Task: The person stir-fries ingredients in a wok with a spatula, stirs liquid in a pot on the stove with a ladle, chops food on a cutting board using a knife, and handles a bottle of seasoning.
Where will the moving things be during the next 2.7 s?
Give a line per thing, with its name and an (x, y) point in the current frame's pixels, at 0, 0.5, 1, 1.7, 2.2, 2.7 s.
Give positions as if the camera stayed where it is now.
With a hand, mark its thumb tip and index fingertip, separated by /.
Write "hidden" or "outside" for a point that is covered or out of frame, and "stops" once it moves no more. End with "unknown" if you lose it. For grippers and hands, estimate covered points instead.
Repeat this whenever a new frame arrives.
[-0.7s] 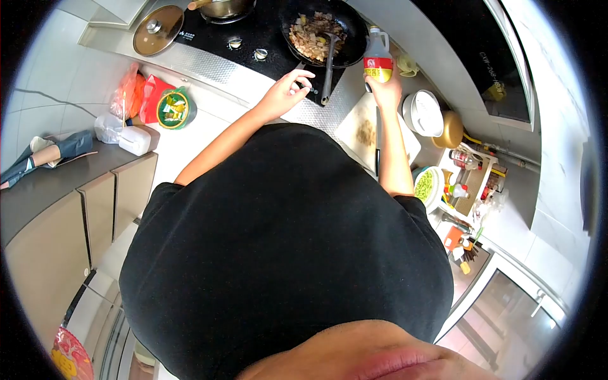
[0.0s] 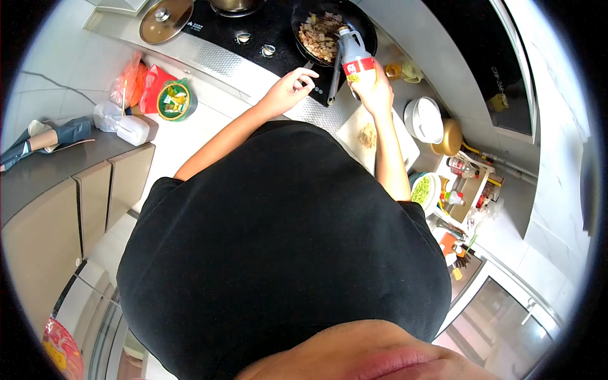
seasoning bottle with red and yellow label: (357, 60) (361, 62) (383, 88) (446, 188) (472, 185) (462, 181)
left hand: (310, 89)/(316, 76) (311, 99)/(320, 90) (351, 120)/(356, 91) (436, 196)/(447, 174) (443, 194)/(450, 187) (444, 187)/(450, 182)
right hand: (353, 84)/(374, 60) (354, 86)/(381, 64) (358, 103)/(384, 90) (450, 199)/(447, 199) (471, 182)/(470, 181) (465, 175)/(464, 179)

